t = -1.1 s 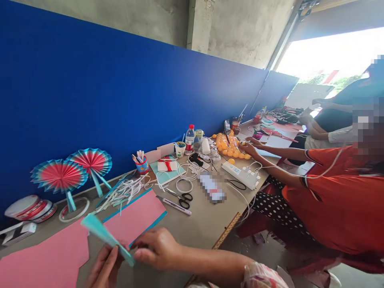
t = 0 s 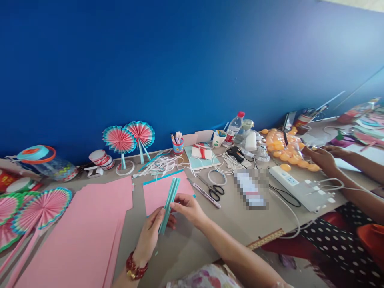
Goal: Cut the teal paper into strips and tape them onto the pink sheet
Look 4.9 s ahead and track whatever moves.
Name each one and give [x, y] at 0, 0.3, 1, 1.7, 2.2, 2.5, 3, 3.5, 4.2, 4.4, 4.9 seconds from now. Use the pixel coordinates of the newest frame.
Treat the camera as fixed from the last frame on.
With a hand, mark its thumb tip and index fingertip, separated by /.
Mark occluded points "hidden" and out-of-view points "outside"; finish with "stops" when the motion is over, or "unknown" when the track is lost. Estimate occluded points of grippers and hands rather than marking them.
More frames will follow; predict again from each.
accordion-folded teal paper: [170, 205] [170, 201] [167, 207] [166, 210] [166, 209] [168, 207] [176, 231] [170, 233] [170, 224] [168, 225] [170, 223]
pale pink utility knife: [206, 195] [206, 195] [206, 195] [206, 195] [206, 195] [206, 195] [206, 195] [206, 196] [205, 194] [205, 191] [203, 220]
left hand: [165, 209]/[172, 213] [168, 212]/[169, 211] [166, 212]/[168, 215] [165, 214]/[168, 218] [167, 216]/[166, 217] [171, 219]/[168, 219] [159, 219]/[159, 207] [152, 231]/[155, 226] [161, 230]/[168, 224] [160, 229]/[168, 225] [164, 229]/[173, 222]
right hand: [170, 205]/[170, 206] [169, 206]/[168, 206] [169, 209]/[169, 208] [168, 208]/[170, 210] [168, 207]/[172, 211] [171, 205]/[170, 203] [169, 223]/[164, 231] [210, 187]/[208, 188] [205, 192]/[204, 193] [207, 193]/[206, 191] [209, 221]/[201, 214]

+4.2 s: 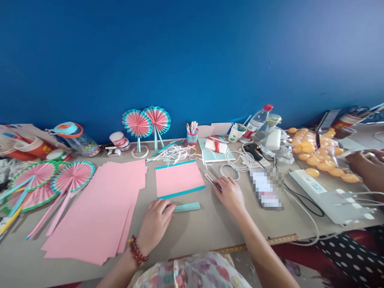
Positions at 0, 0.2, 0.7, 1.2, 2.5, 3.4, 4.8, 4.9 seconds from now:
pale pink utility knife: [215, 186] [216, 183] [211, 210] [209, 214] [213, 220] [212, 221] stops
right hand: [216, 184]/[215, 185] [219, 186]/[217, 184] [218, 212]/[210, 205] [216, 217]/[209, 211] [220, 224]/[211, 216] stops

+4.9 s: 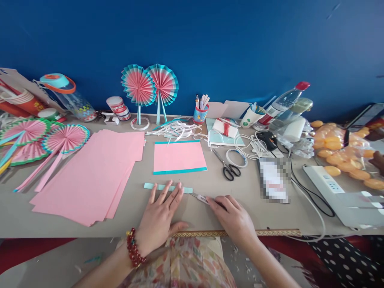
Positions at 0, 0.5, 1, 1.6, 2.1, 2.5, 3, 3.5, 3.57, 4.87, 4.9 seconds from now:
pale pink utility knife: [208, 202] [205, 202] [204, 202] [200, 202] [198, 201] [195, 201] [191, 201] [187, 200] [187, 200] [179, 199] [179, 199]
left hand: [188, 222]/[186, 190] [188, 224]/[185, 190] [189, 225]/[185, 190] [184, 223]/[180, 187] [183, 223]/[179, 186] [184, 224]/[178, 186] [177, 222]/[174, 186] [173, 221]/[170, 186] [173, 221]/[170, 186] [166, 219]/[164, 184] [165, 220]/[164, 184]
right hand: [218, 206]/[209, 198] [216, 206]/[207, 198] [213, 207]/[205, 199] [207, 205]/[200, 197] [205, 205]/[196, 198] [200, 205]/[192, 197] [197, 204]/[189, 197] [192, 204]/[186, 196] [192, 204]/[186, 196] [184, 204]/[178, 195] [184, 204]/[178, 195]

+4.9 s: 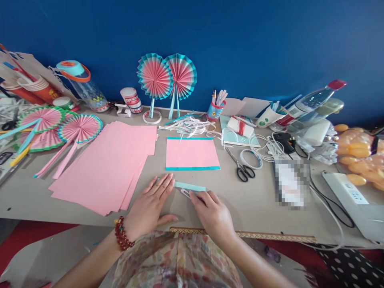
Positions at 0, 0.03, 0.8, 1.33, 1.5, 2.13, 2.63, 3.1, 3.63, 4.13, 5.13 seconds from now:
accordion-folded teal paper: [181, 185] [181, 185] [189, 186] [184, 185] stops
left hand: [179, 216]/[178, 181] [179, 216]/[178, 181] [191, 225]/[182, 182] [182, 219]/[178, 182] [181, 219]/[178, 181] [182, 224]/[177, 182] [177, 218]/[174, 182] [176, 220]/[173, 182] [173, 214]/[171, 180] [170, 214]/[168, 181] [157, 189]/[171, 172]
right hand: [197, 202]/[191, 193] [197, 202]/[191, 193] [207, 203]/[196, 195] [206, 201]/[196, 193] [203, 201]/[194, 193] [202, 204]/[190, 195] [199, 201]/[190, 193] [198, 201]/[190, 193] [195, 201]/[188, 193] [194, 200]/[186, 192] [191, 200]/[184, 194]

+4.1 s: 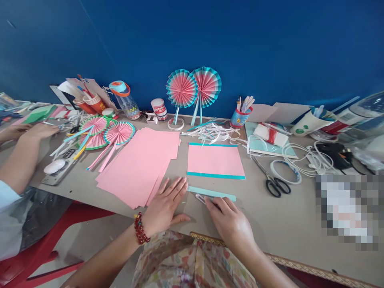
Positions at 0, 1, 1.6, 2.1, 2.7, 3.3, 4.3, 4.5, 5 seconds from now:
accordion-folded teal paper: [207, 192] [207, 193] [207, 192] [208, 193] [208, 192] [209, 192] [213, 192] [215, 194] [213, 199]
pale pink utility knife: [207, 202] [206, 202] [205, 202] [206, 203] [205, 202] [203, 213] [247, 216] [252, 217] [255, 217]
left hand: [191, 218]/[190, 185] [179, 191]/[193, 176] [176, 190]/[191, 174] [177, 191]/[191, 172] [177, 191]/[190, 172] [181, 194]/[193, 176] [200, 187]/[194, 189] [202, 182]/[198, 187] [199, 160]/[201, 153]
right hand: [215, 208]/[207, 199] [213, 208]/[205, 200] [214, 208]/[205, 200] [213, 207]/[204, 200] [211, 206]/[204, 199] [213, 216]/[202, 211] [259, 229]/[253, 216] [262, 229]/[258, 216] [264, 228]/[260, 214]

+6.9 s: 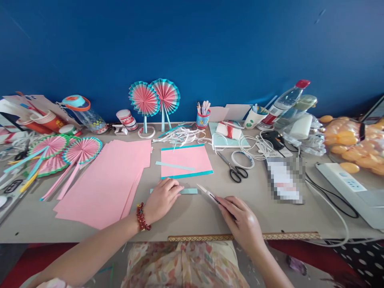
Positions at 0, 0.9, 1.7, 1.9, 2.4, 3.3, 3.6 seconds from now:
pale pink utility knife: [217, 201] [213, 202] [211, 201] [211, 201] [207, 201] [204, 201] [201, 202]
left hand: [180, 192]/[184, 190] [180, 194]/[186, 189] [191, 221]/[195, 190] [191, 222]/[196, 190] [191, 222]/[195, 190] [181, 222]/[185, 187] [181, 222]/[185, 187]
right hand: [222, 206]/[215, 198] [221, 206]/[212, 200] [220, 204]/[211, 199] [221, 204]/[211, 199] [217, 205]/[208, 200] [211, 204]/[204, 201] [207, 204]/[201, 200]

